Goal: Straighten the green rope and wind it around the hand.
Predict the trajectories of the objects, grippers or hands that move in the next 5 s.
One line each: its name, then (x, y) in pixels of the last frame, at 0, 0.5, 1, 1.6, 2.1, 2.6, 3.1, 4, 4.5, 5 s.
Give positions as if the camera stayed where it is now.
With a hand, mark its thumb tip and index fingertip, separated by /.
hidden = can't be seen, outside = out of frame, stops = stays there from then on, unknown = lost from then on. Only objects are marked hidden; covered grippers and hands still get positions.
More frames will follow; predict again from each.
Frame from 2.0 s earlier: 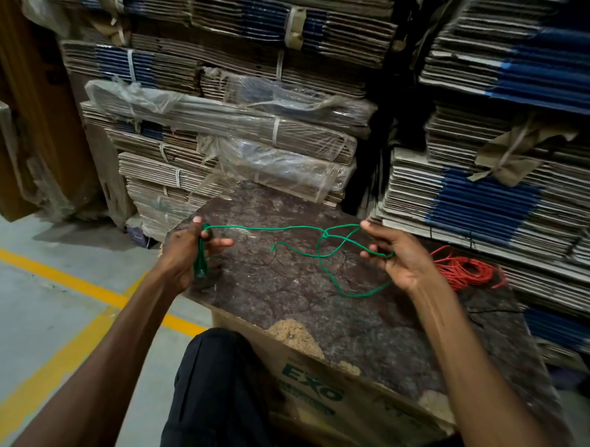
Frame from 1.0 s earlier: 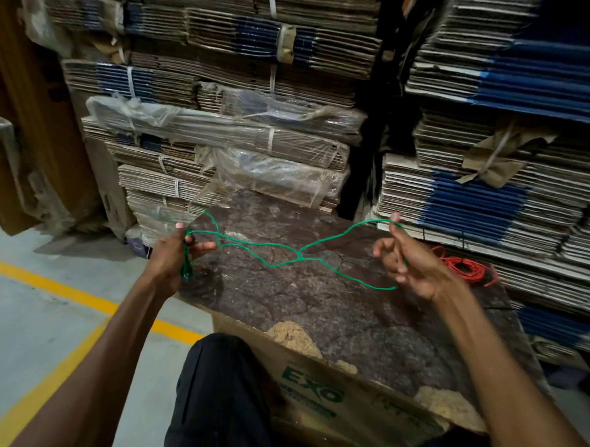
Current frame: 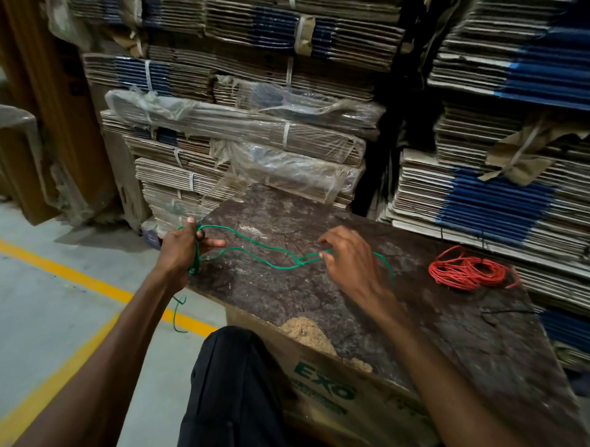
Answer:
green rope: (277, 253) (265, 263) (282, 236) (291, 256) (292, 238) (296, 231) (294, 233) (297, 240) (307, 204) (302, 217)
right hand: (324, 260)/(321, 246) (297, 281)/(297, 277) (367, 239)/(367, 241) (400, 217)/(404, 206) (328, 245)/(329, 241) (377, 244)/(374, 225) (319, 237)/(321, 240) (291, 258)/(300, 260) (350, 194)/(344, 207) (337, 209)/(332, 221)

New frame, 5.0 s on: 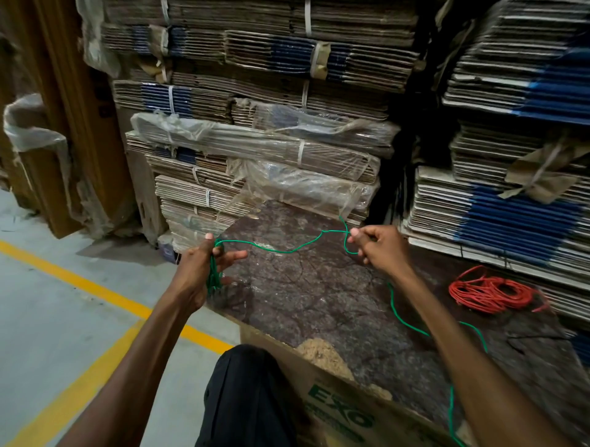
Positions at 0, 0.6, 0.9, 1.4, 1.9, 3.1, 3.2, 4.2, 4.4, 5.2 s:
green rope: (318, 236) (316, 264) (319, 227) (307, 234) (284, 237) (311, 268) (309, 271) (292, 261) (293, 251) (284, 243)
left hand: (210, 232)/(215, 256) (210, 221)/(219, 243) (208, 223)/(218, 242) (234, 228)/(236, 254) (251, 200)/(261, 216) (313, 259)/(300, 286) (309, 260)/(298, 292) (269, 217)/(283, 246) (281, 205)/(295, 230) (309, 250)/(294, 276)
right hand: (353, 228)/(349, 240) (345, 287)/(349, 289) (375, 225)/(382, 236) (375, 231)/(381, 234) (356, 285)/(364, 296) (418, 242)/(416, 236) (410, 223)/(406, 215) (327, 294)/(334, 312) (312, 317)/(339, 334) (382, 300)/(379, 297)

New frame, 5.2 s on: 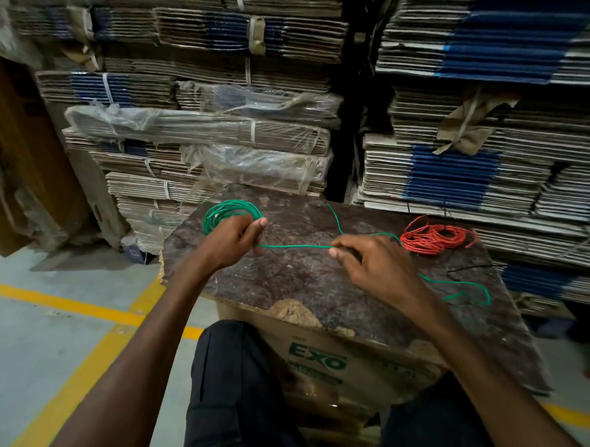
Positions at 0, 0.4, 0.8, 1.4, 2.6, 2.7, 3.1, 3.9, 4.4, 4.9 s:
green rope: (242, 214) (253, 236) (245, 245) (218, 221) (269, 248) (265, 244) (242, 228) (251, 225) (278, 254) (246, 234)
left hand: (266, 218)/(256, 245) (263, 233)/(262, 263) (231, 215)/(241, 242) (182, 188)/(200, 199) (263, 229)/(267, 263) (253, 219)/(262, 253) (214, 192)/(229, 212) (279, 226)/(277, 250) (285, 236)/(285, 270) (227, 201)/(248, 218)
right hand: (333, 250)/(333, 249) (342, 195)/(344, 196) (318, 199)/(322, 203) (282, 290)/(301, 306) (325, 194)/(334, 194) (322, 207)/(329, 208) (303, 277)/(305, 285) (343, 225)/(339, 219) (334, 199)/(336, 193) (305, 259)/(306, 266)

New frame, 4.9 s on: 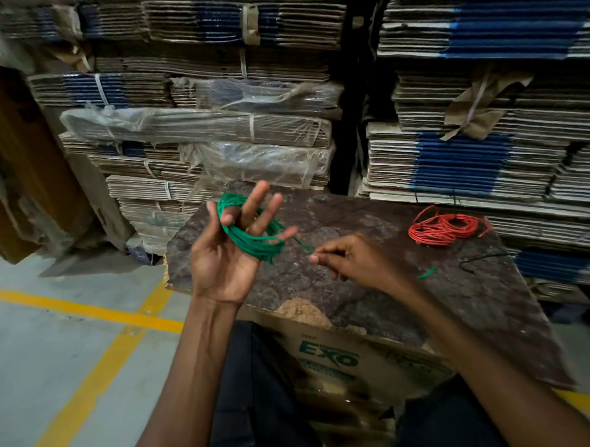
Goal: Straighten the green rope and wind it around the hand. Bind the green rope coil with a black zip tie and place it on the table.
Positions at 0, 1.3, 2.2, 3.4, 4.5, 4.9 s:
green rope: (249, 235) (284, 254) (272, 233) (318, 277) (325, 273) (346, 278)
left hand: (228, 202)/(251, 219) (283, 235)/(291, 268) (245, 199)/(263, 214) (310, 237)/(312, 268) (305, 231)/(315, 266) (325, 234)/(341, 258)
right hand: (311, 258)/(313, 265) (340, 207)/(334, 200) (315, 286)/(315, 291) (332, 244)/(322, 240) (328, 267)/(327, 234) (352, 258)/(343, 239)

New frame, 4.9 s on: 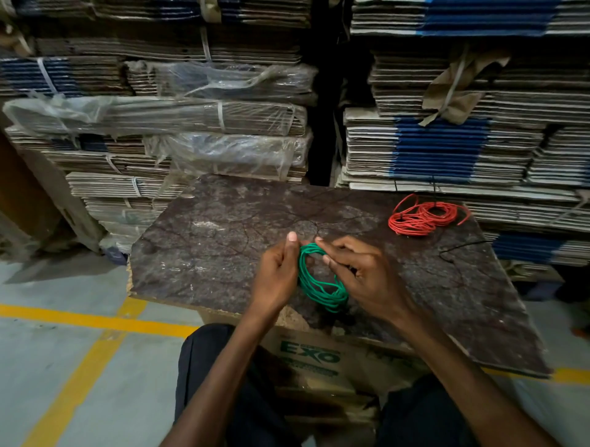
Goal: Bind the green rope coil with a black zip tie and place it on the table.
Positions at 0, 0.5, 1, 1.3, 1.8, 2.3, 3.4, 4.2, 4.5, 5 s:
green rope: (321, 278) (371, 271) (398, 268) (393, 272) (378, 268) (348, 271) (337, 274) (347, 281) (355, 290) (356, 287)
black zip tie: (463, 245) (463, 245) (468, 247) (471, 245) (463, 258) (431, 237) (373, 225) (367, 241) (356, 255) (338, 306)
left hand: (297, 232)/(316, 257) (365, 244)/(368, 256) (388, 245)/(382, 259) (387, 248)/(372, 262) (369, 244)/(360, 259) (336, 247)/(339, 258) (322, 250)/(332, 242) (336, 254)/(340, 262) (344, 263)/(352, 263) (343, 264)/(351, 255)
right hand: (327, 257)/(317, 237) (374, 250)/(369, 232) (447, 259)/(450, 254) (446, 261)/(446, 259) (439, 261)/(436, 260) (428, 244)/(431, 238) (398, 205)/(400, 202) (393, 220)/(395, 215) (365, 242)/(368, 237) (356, 255)/(359, 248)

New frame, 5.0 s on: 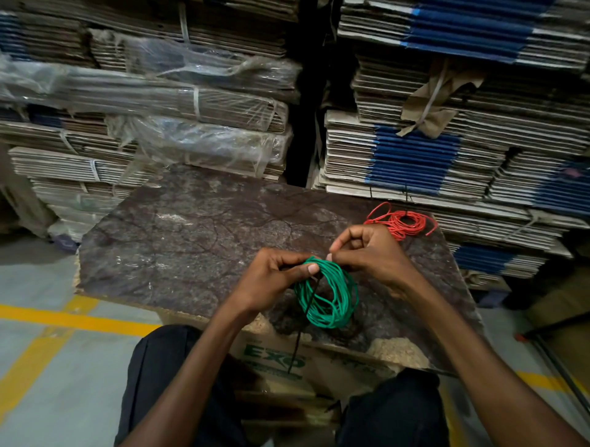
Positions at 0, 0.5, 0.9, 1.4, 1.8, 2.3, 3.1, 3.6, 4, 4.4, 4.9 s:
green rope: (326, 293) (326, 298) (323, 294) (318, 275) (322, 288) (319, 280) (317, 279) (316, 278) (317, 278) (321, 283) (328, 286)
black zip tie: (307, 312) (309, 304) (301, 305) (302, 308) (320, 272) (329, 265) (324, 261) (323, 261) (324, 260) (326, 260) (330, 257)
left hand: (314, 269)/(323, 260) (318, 271)/(326, 263) (316, 270)/(322, 264) (312, 264)/(321, 264) (310, 268)/(320, 262) (309, 259)/(316, 253) (308, 256)/(315, 249) (307, 256)/(313, 248) (306, 256)/(313, 249) (311, 260)/(321, 257) (319, 263)/(327, 251)
right hand: (329, 260)/(332, 253) (325, 258)/(329, 258) (328, 262)/(335, 252) (303, 313)/(293, 302) (319, 287)/(318, 287) (343, 263)/(343, 248) (341, 274)/(334, 265) (342, 272)/(334, 263) (340, 271)/(335, 263) (342, 266)/(339, 263) (350, 253)/(350, 256)

